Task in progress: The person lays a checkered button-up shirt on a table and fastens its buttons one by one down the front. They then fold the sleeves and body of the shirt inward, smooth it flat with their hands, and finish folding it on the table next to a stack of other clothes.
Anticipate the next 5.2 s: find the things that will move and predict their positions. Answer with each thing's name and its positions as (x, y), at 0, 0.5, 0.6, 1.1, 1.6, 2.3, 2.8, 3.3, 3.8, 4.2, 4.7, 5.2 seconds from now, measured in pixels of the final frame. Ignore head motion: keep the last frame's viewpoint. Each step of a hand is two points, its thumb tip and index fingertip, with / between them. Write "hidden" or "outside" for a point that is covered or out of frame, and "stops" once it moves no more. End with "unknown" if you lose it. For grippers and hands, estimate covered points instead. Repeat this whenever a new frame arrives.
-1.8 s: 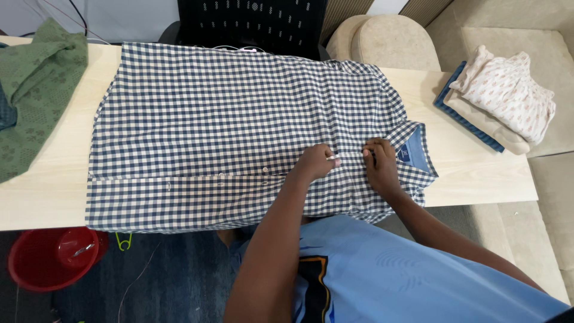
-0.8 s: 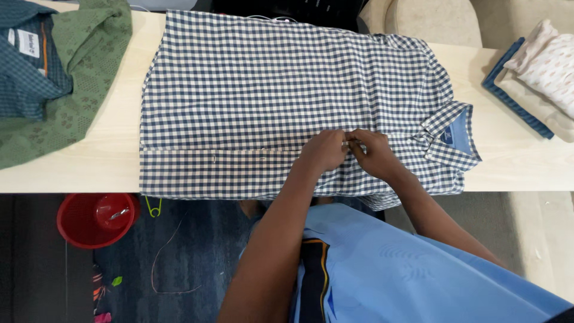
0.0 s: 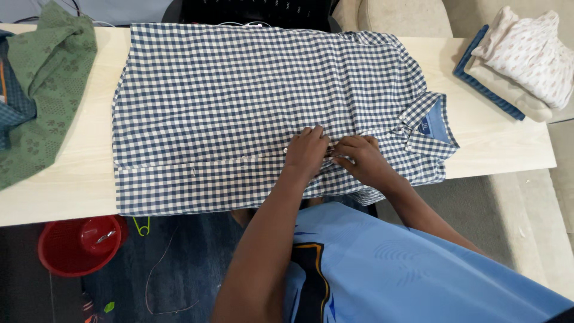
navy and white checkered shirt: (280, 117) (276, 121) (274, 120) (273, 123) (272, 125) (283, 122) (279, 126) (276, 125) (292, 118) (313, 116) (305, 114) (298, 118)
left hand: (317, 153)/(322, 147) (327, 141)/(330, 139) (327, 141)/(330, 138) (330, 145)/(331, 143) (334, 146)/(333, 148) (334, 153)/(332, 146) (331, 148)/(324, 155) (321, 150)/(320, 140) (305, 160)/(294, 162) (325, 151)/(320, 152) (313, 148)/(318, 145) (311, 151)/(313, 147)
right hand: (334, 163)/(334, 157) (332, 157)/(330, 149) (333, 159)/(330, 152) (334, 159)/(329, 150) (336, 154)/(337, 149) (338, 151)/(337, 150) (335, 147)/(337, 153) (336, 142)/(339, 129) (362, 122)/(369, 108) (330, 154)/(330, 147) (328, 164)/(328, 156) (323, 165)/(320, 158)

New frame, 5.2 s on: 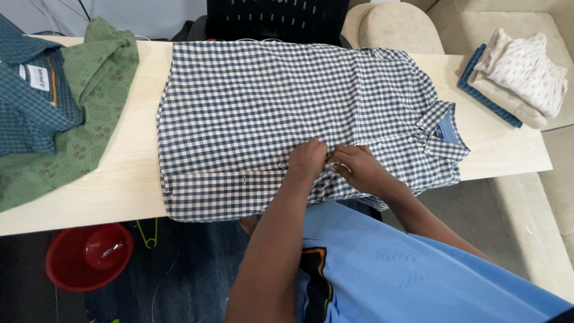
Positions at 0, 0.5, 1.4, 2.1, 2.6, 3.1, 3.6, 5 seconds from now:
navy and white checkered shirt: (307, 128) (306, 126) (307, 127) (309, 128) (308, 131) (307, 127) (326, 131) (317, 131)
left hand: (320, 159)/(321, 155) (318, 145)/(318, 146) (321, 155)/(318, 147) (318, 158)/(315, 155) (312, 172)/(301, 167) (279, 174)/(272, 176) (305, 177)/(299, 177) (292, 174)/(293, 172)
right hand: (334, 171)/(331, 164) (321, 157)/(321, 151) (327, 154)/(325, 155) (335, 144)/(337, 138) (355, 144)/(364, 128) (352, 142)/(361, 127) (308, 180)/(308, 175) (307, 184)/(305, 176)

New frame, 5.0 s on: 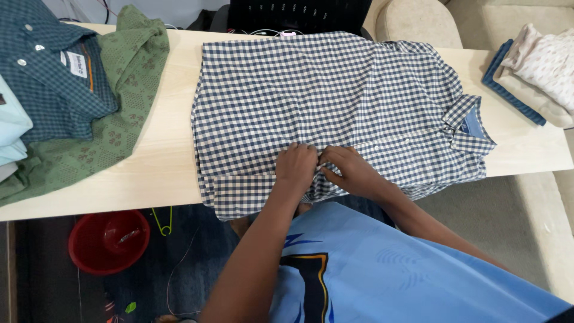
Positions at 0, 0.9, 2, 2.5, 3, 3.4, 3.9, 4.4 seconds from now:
navy and white checkered shirt: (337, 121) (343, 122) (343, 121) (344, 121) (338, 115) (328, 105) (334, 112) (334, 118)
left hand: (309, 164)/(309, 162) (323, 162)/(319, 158) (302, 182)/(293, 169) (277, 180)/(274, 176) (277, 156)/(277, 158) (285, 160)/(287, 158) (291, 154)/(293, 152) (300, 171)/(292, 157)
right hand: (324, 173)/(323, 165) (324, 161)/(321, 158) (351, 141)/(358, 127) (350, 140)/(358, 127) (289, 175)/(288, 167) (289, 172)/(288, 166) (289, 164)/(290, 156) (291, 166)/(293, 159)

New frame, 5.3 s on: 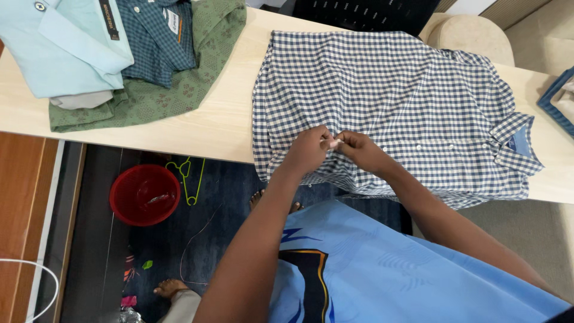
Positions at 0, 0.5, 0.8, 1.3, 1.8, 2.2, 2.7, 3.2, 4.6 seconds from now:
navy and white checkered shirt: (389, 117) (373, 112) (360, 121) (341, 112) (347, 99) (358, 102) (350, 101) (349, 111) (361, 112)
left hand: (336, 141)/(332, 143) (262, 154)/(254, 146) (250, 148)/(251, 145) (268, 132)/(253, 118) (238, 131)/(241, 127) (299, 141)/(301, 128) (294, 139)/(293, 120) (327, 141)/(321, 131) (416, 142)/(427, 115)
right hand: (335, 145)/(334, 149) (334, 141)/(338, 128) (313, 137)/(313, 121) (272, 162)/(270, 154) (277, 140)/(273, 131) (324, 140)/(331, 123) (398, 153)/(413, 145) (481, 166)/(517, 174) (454, 131)/(454, 116)

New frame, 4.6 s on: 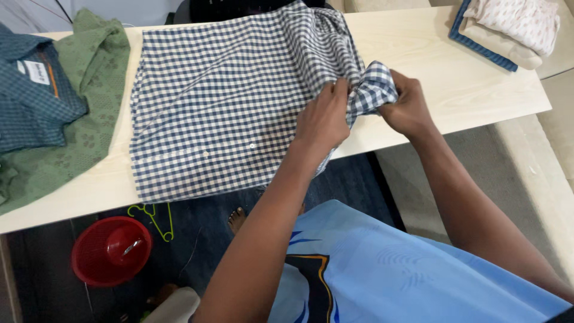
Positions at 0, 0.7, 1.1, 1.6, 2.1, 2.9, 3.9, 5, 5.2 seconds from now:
navy and white checkered shirt: (260, 106) (269, 104) (269, 102) (290, 97) (281, 102) (309, 95) (311, 55) (332, 47) (339, 44)
left hand: (338, 120)/(342, 89) (254, 66)/(248, 61) (342, 87)/(352, 60) (289, 106)/(289, 95) (392, 20)/(395, 12) (290, 100)/(283, 88) (206, 59)/(253, 60) (294, 37)/(317, 46) (327, 23)/(357, 30)
right hand: (372, 99)/(368, 84) (360, 150)/(373, 104) (371, 101)/(353, 81) (406, 73)/(397, 52) (379, 74)/(368, 62) (434, 49)/(452, 60) (450, 68)/(413, 66) (389, 93)/(387, 75) (357, 77)/(372, 61)

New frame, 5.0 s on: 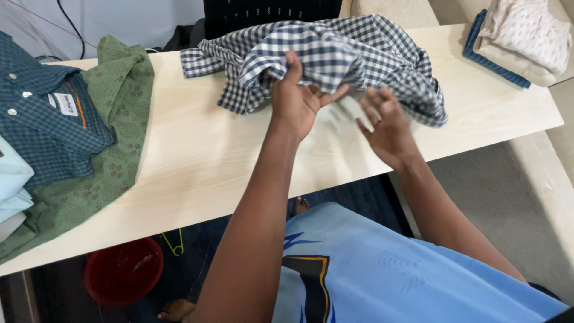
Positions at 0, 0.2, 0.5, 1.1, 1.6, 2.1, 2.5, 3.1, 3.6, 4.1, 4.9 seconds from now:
navy and white checkered shirt: (327, 63) (334, 60) (334, 55) (327, 65) (312, 69) (287, 57) (307, 54) (319, 84) (309, 99) (304, 89) (295, 100)
left hand: (290, 55)/(313, 62) (322, 42)/(351, 47) (305, 53)/(304, 44) (356, 69)/(349, 70) (368, 28)/(369, 45) outside/(328, 19) outside/(316, 40) (285, 52)/(280, 67) (282, 114)/(295, 129) (300, 113)/(299, 115) (215, 143)/(231, 151)
right hand: (385, 103)/(383, 86) (353, 89)/(367, 73) (383, 69)/(379, 67) (381, 88)/(399, 72) (347, 90)/(380, 55) (397, 71)/(400, 69) (458, 52)/(461, 40) (496, 74)/(484, 51) (376, 184)/(377, 170) (395, 121)/(366, 120) (392, 130)/(375, 129)

